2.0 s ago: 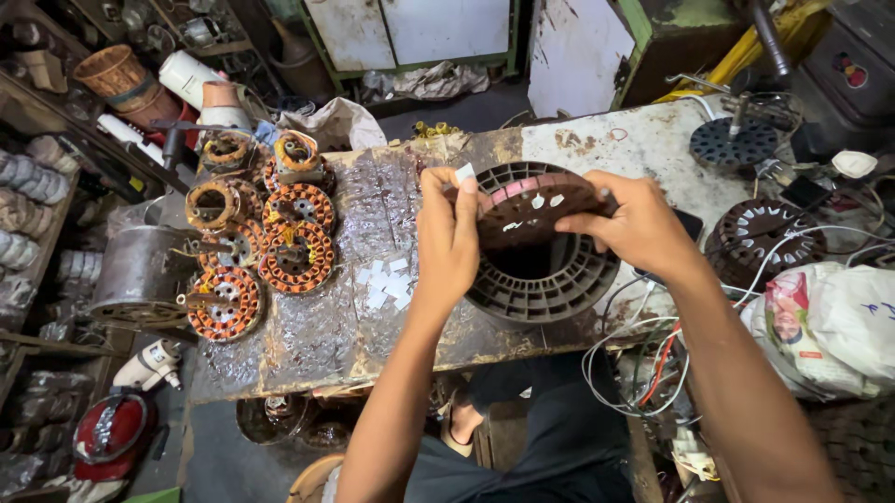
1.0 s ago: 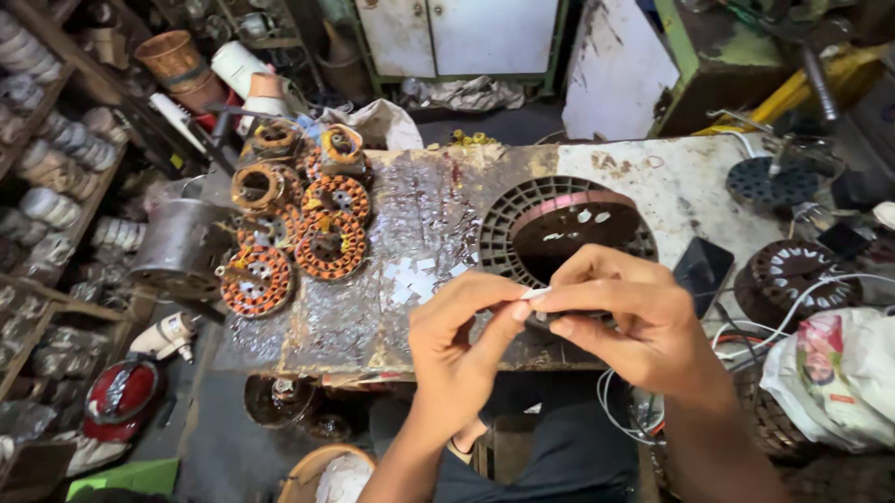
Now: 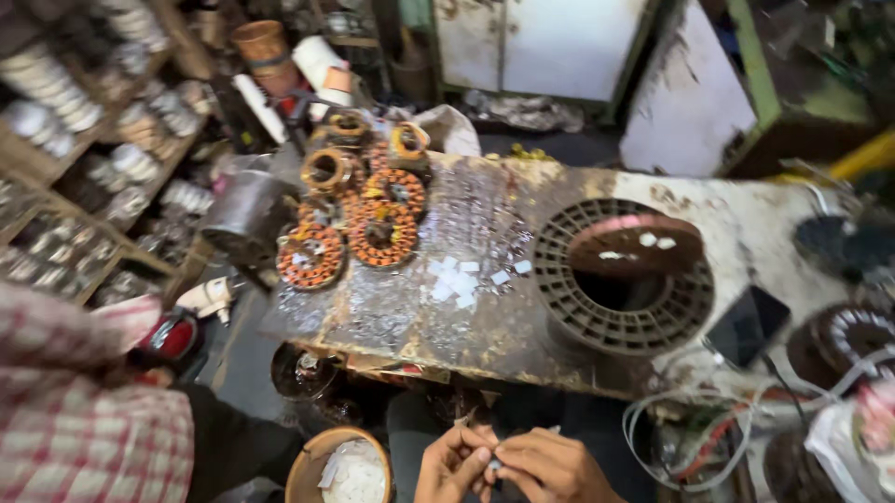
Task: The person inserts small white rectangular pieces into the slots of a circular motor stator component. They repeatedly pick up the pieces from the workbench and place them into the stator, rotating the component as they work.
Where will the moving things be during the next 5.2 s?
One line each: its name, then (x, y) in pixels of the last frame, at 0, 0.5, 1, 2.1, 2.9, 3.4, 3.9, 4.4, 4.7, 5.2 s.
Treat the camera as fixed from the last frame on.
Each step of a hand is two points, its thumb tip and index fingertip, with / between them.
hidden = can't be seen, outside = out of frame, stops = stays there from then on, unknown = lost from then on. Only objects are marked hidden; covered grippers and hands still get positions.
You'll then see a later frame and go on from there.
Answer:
brown slotted stator disc: (636, 249) (636, 249) (640, 251) (636, 253) (633, 250) (632, 251) (643, 279) (633, 285) (642, 245) (639, 246)
short dark metal rod: hidden hidden (707, 333) (671, 294) (690, 247) (686, 255) (690, 305) (686, 314) (714, 227) (711, 249)
small white insulation piece: (494, 462) (608, 422) (683, 301) (653, 247) (649, 250) (647, 246) (653, 268) (647, 261) (654, 237) (656, 242)
left hand: (487, 444)/(490, 444) (585, 429)/(587, 419) (595, 250)/(584, 226) (613, 287)/(602, 273) (614, 290)/(605, 272) (594, 275)/(590, 255) (587, 289)/(604, 265) (590, 296)/(604, 271) (606, 252)/(610, 220) (599, 263)/(592, 219)
right hand: (497, 465)/(503, 448) (593, 443)/(601, 424) (674, 312)/(687, 302) (643, 263)/(654, 252) (636, 258)/(665, 215) (638, 253)/(648, 220) (650, 302)/(646, 267) (644, 309)/(639, 284) (653, 246)/(651, 222) (652, 269)/(658, 237)

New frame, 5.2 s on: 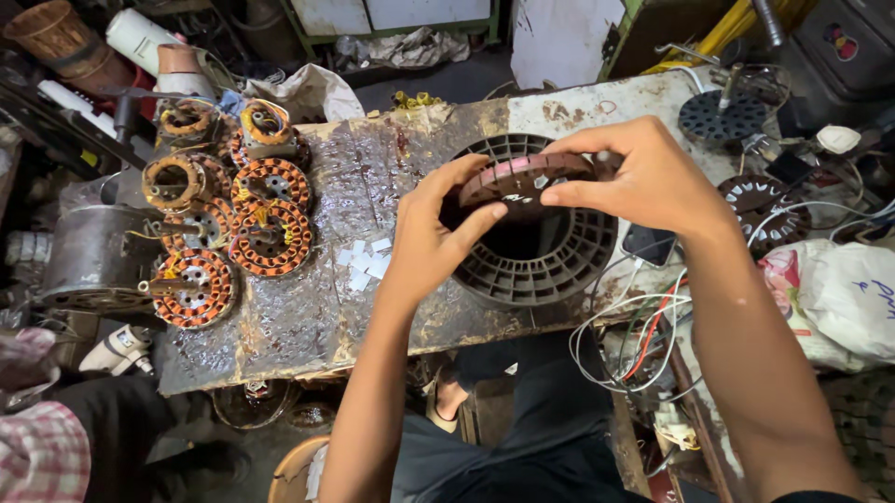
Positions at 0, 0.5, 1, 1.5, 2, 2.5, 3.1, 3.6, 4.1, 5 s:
short dark metal rod: (604, 163) (707, 216) (595, 359) (585, 299) (582, 304) (609, 316) (587, 222) (581, 217) (562, 220) (598, 210)
small white insulation piece: hidden hidden (389, 241) (567, 291) (567, 299) (571, 304) (540, 196) (536, 187) (536, 191) hidden
left hand: (499, 209)/(480, 163) (426, 244)/(418, 235) (388, 243)/(387, 238) (550, 304)/(559, 283) (554, 299)/(559, 292) (566, 313)/(558, 298) (500, 190)/(486, 166) (518, 214)/(507, 192) (522, 215)/(510, 189) (524, 220)/(510, 196)
right hand: (554, 200)/(552, 164) (719, 207)/(700, 189) (601, 363)/(588, 346) (579, 302)/(582, 282) (588, 304)/(587, 292) (582, 312)/(585, 290) (553, 206)/(559, 188) (549, 195)/(553, 172) (544, 195)/(548, 179) (554, 204)/(558, 165)

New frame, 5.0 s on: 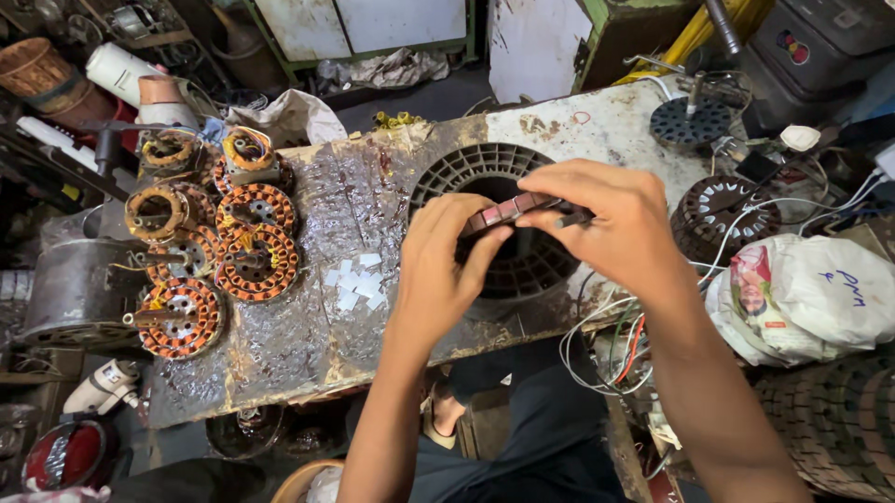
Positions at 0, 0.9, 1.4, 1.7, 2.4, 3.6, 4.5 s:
brown slotted stator disc: (512, 214) (501, 216) (491, 203) (499, 201) (505, 205) stops
short dark metal rod: (571, 219) (552, 190) (576, 156) (583, 166) (586, 182) (657, 254) hidden
small white insulation piece: hidden (509, 221) (493, 208) (505, 203) (510, 205) (511, 200) hidden
left hand: (501, 233)/(486, 210) (506, 238)/(487, 211) (477, 211)/(459, 196) (485, 236)/(476, 191) (429, 233)/(406, 187) (350, 215)/(349, 214) (539, 302)/(540, 284)
right hand: (529, 216)/(530, 179) (527, 225)/(513, 195) (528, 182)/(515, 168) (542, 191)/(528, 170) (544, 209)/(535, 163) (670, 249)/(646, 237) (566, 285)/(563, 281)

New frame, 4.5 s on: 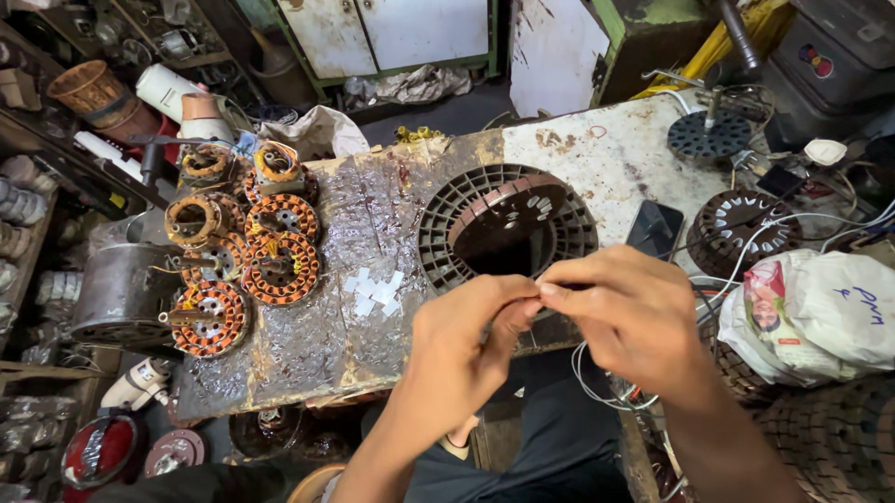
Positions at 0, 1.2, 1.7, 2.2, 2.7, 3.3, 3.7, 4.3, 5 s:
short dark metal rod: hidden (576, 238) (562, 222) (564, 218) (560, 219) (568, 197) (591, 208) (614, 330) (501, 396)
small white insulation piece: (538, 286) (531, 223) (520, 210) (519, 207) (518, 206) (506, 218) hidden hidden hidden
left hand: (529, 312)/(530, 294) (490, 231)/(481, 211) (500, 236)/(488, 215) (504, 239)/(492, 217) (501, 243)/(490, 219) (485, 235)/(481, 212) (422, 261)/(397, 224) (371, 270)/(357, 269) (390, 305)/(387, 298)
right hand: (557, 295)/(552, 292) (544, 229)/(549, 217) (534, 218)/(537, 206) (533, 213)/(533, 200) (523, 208)/(535, 196) (516, 210)/(529, 175) (533, 228)/(553, 157) (633, 350)/(615, 315) (492, 407)/(491, 393)

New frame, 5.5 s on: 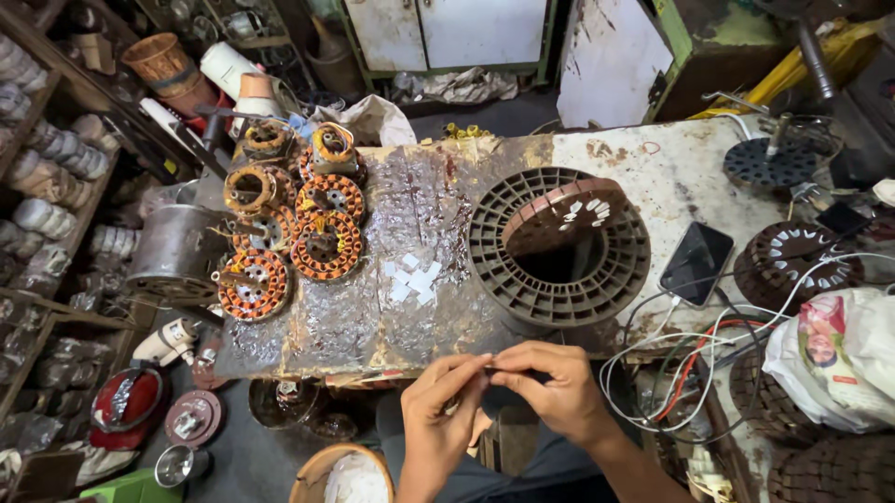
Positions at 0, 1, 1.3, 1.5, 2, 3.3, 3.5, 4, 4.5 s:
brown slotted stator disc: (564, 218) (564, 218) (555, 212) (551, 215) (552, 212) (548, 215) (545, 218) (552, 211) (552, 216)
short dark metal rod: (524, 373) (609, 341) (589, 239) (578, 246) (584, 265) (601, 218) (620, 201) (618, 186) (620, 184)
small white insulation piece: (489, 366) (575, 331) (556, 219) (548, 225) (549, 217) (546, 216) (555, 222) (560, 219) (548, 216)
left hand: (480, 379)/(482, 357) (557, 334)/(538, 298) (518, 234)/(511, 211) (519, 244)/(512, 219) (521, 244)/(515, 217) (519, 235)/(514, 208) (546, 235)/(529, 212) (547, 221)/(534, 207) (548, 231)/(540, 201)
right hand: (503, 378)/(502, 363) (581, 336)/(585, 321) (562, 230)/(568, 212) (553, 233)/(559, 217) (554, 224)/(568, 213) (560, 209)/(564, 177) (572, 218)/(559, 185) (570, 210)/(556, 186) (569, 209)/(558, 188)

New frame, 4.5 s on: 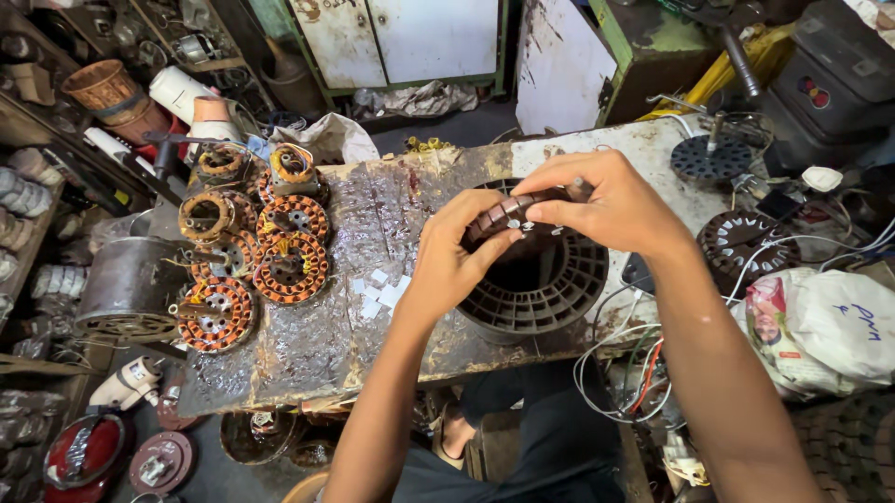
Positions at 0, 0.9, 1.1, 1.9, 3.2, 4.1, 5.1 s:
short dark metal rod: (579, 189) (587, 199) (588, 197) (594, 193) (589, 426) (524, 398) hidden
small white insulation piece: hidden hidden hidden hidden (426, 322) (499, 397) (501, 410)
left hand: (514, 238)/(505, 209) (518, 228)/(509, 203) (520, 220)/(511, 199) (402, 270)/(393, 266) (422, 314)/(425, 320) (492, 400)/(490, 390) (498, 419)/(496, 406)
right hand: (534, 215)/(521, 195) (545, 223)/(539, 197) (545, 222)/(545, 204) (543, 221)/(543, 193) (609, 444)/(582, 420) (511, 414)/(511, 404) (511, 417)/(511, 409)

